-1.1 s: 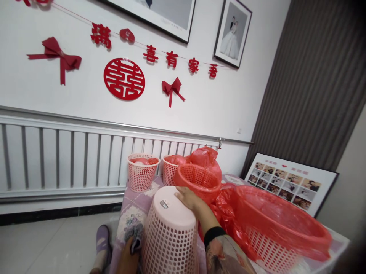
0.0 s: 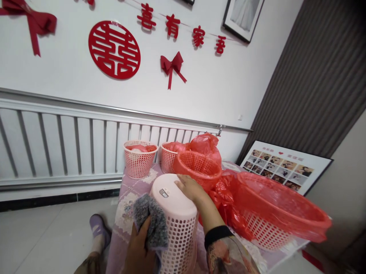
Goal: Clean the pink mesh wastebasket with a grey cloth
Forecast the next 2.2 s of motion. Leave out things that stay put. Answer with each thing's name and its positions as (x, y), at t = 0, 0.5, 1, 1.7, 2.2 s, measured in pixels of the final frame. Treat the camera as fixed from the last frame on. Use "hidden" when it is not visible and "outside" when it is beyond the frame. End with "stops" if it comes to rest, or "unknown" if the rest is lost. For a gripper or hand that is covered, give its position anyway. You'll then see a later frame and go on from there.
grey cloth: (152, 221) (149, 223) (145, 226) (136, 228) (136, 221)

